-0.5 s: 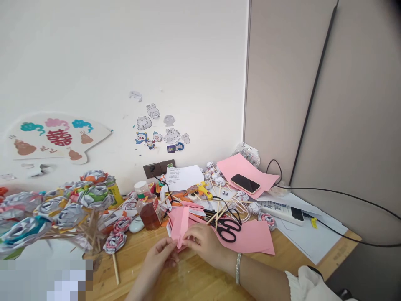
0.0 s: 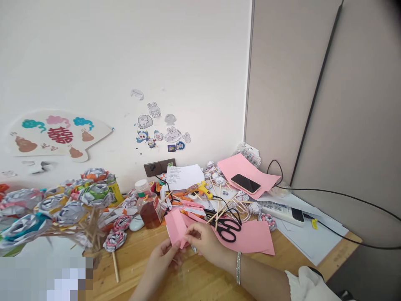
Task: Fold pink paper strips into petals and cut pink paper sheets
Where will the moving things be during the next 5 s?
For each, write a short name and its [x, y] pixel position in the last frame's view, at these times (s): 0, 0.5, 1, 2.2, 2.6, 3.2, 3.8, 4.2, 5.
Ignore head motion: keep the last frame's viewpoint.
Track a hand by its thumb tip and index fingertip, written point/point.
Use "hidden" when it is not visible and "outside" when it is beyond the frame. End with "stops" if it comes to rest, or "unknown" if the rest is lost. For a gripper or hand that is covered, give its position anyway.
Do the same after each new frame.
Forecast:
left hand: [183, 240]/[182, 249] [187, 244]/[183, 246] [188, 247]/[185, 246] [188, 245]/[184, 246] [186, 245]/[184, 251] [187, 243]/[185, 255] [185, 241]/[183, 254] stops

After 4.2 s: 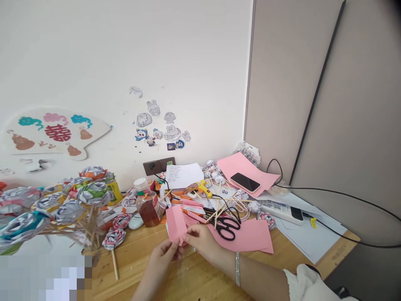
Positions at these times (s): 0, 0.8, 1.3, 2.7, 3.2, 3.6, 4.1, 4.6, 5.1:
small folded pink paper piece: [176, 225] [176, 225] [178, 225] [185, 229] [185, 229] [186, 227] [177, 250] [180, 257] [179, 258]
left hand: [181, 239]/[182, 250] [184, 239]/[183, 252] [187, 239]/[184, 253] [188, 244]/[183, 256] [183, 238]/[182, 256] [187, 242]/[180, 256] [180, 238]/[181, 239] [183, 241]/[186, 240] [183, 241]/[186, 239]
right hand: [182, 235]/[183, 242] [182, 235]/[185, 242] [185, 236]/[190, 241] [183, 242]/[184, 248] [181, 241]/[180, 251] [183, 235]/[181, 244] [179, 255]/[186, 264] [188, 224]/[184, 236] [186, 231]/[183, 241]

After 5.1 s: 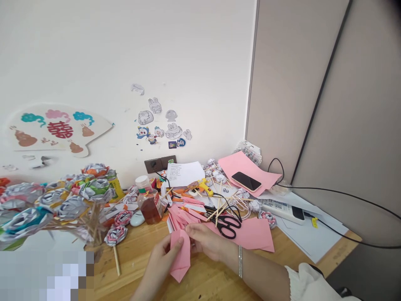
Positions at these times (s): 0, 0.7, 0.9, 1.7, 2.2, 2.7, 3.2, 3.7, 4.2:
small folded pink paper piece: [180, 255] [186, 256] [185, 254] [185, 250] [187, 252] [189, 255] [188, 254] [188, 258] [191, 253]
left hand: [184, 238]/[187, 237] [190, 242]/[191, 244] [189, 241]/[190, 242] unknown
right hand: [187, 228]/[185, 238] [182, 239]/[186, 237] [183, 238]/[186, 237] [184, 232]/[187, 233] [183, 237]/[185, 237] [183, 237]/[186, 238] [184, 235]/[187, 237] [183, 237]/[187, 239] [184, 234]/[188, 237]

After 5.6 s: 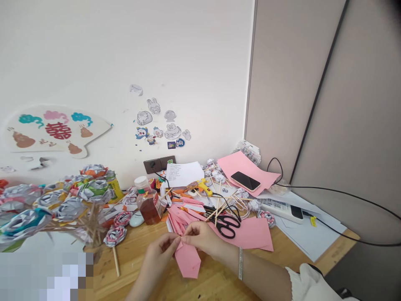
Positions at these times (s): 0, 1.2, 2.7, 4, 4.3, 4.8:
small folded pink paper piece: [187, 258] [187, 258] [190, 258] [174, 229] [177, 230] [180, 233]
left hand: [182, 238]/[182, 243] [183, 238]/[184, 244] [184, 240]/[184, 242] [163, 228]/[163, 229] [166, 227]/[165, 228] [171, 230]/[171, 227]
right hand: [182, 240]/[185, 241] [182, 247]/[184, 247] [182, 242]/[188, 250] [187, 225]/[185, 223] stops

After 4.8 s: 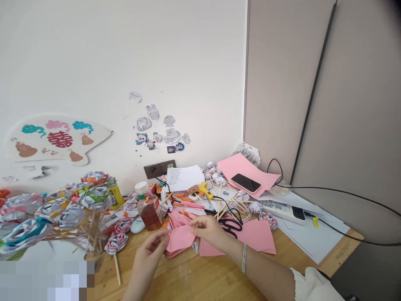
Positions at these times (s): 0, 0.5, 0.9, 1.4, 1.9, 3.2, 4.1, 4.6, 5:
small folded pink paper piece: [181, 238] [181, 241] [180, 242] [184, 245] [185, 245] [187, 243] [187, 249] [188, 248] [186, 244]
left hand: [172, 235]/[172, 233] [170, 237]/[172, 236] [172, 239]/[173, 238] [178, 243]/[179, 243] [180, 240]/[179, 241] [180, 242]/[184, 241] [188, 248]/[189, 247] [185, 245]/[187, 249] [182, 242]/[182, 250]
right hand: [190, 230]/[187, 229] [192, 229]/[186, 229] [188, 230]/[186, 233] [187, 234]/[185, 237] [187, 238]/[185, 236] [190, 235]/[186, 235] [186, 241]/[186, 240] [189, 239]/[188, 238] [192, 231]/[191, 234]

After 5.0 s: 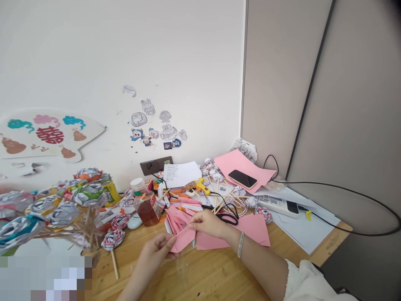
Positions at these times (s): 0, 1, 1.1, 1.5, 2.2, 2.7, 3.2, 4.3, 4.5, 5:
small folded pink paper piece: [183, 238] [173, 236] [172, 235] [178, 235] [177, 234] [177, 231] [177, 234] [179, 237] stops
left hand: [178, 237]/[179, 244] [179, 236]/[175, 236] [177, 235]/[172, 233] [172, 234]/[171, 231] [171, 234]/[175, 227] [167, 234]/[174, 229] [167, 233]/[171, 234] [175, 239]/[179, 236] [175, 237]/[180, 237] [180, 237]/[181, 234]
right hand: [189, 227]/[187, 229] [182, 238]/[180, 234] [182, 240]/[180, 239] [186, 228]/[182, 229] [187, 224]/[183, 224] [188, 222]/[184, 221] [190, 224]/[183, 225] [187, 232]/[181, 232] [188, 231]/[181, 232] [184, 234]/[179, 234]

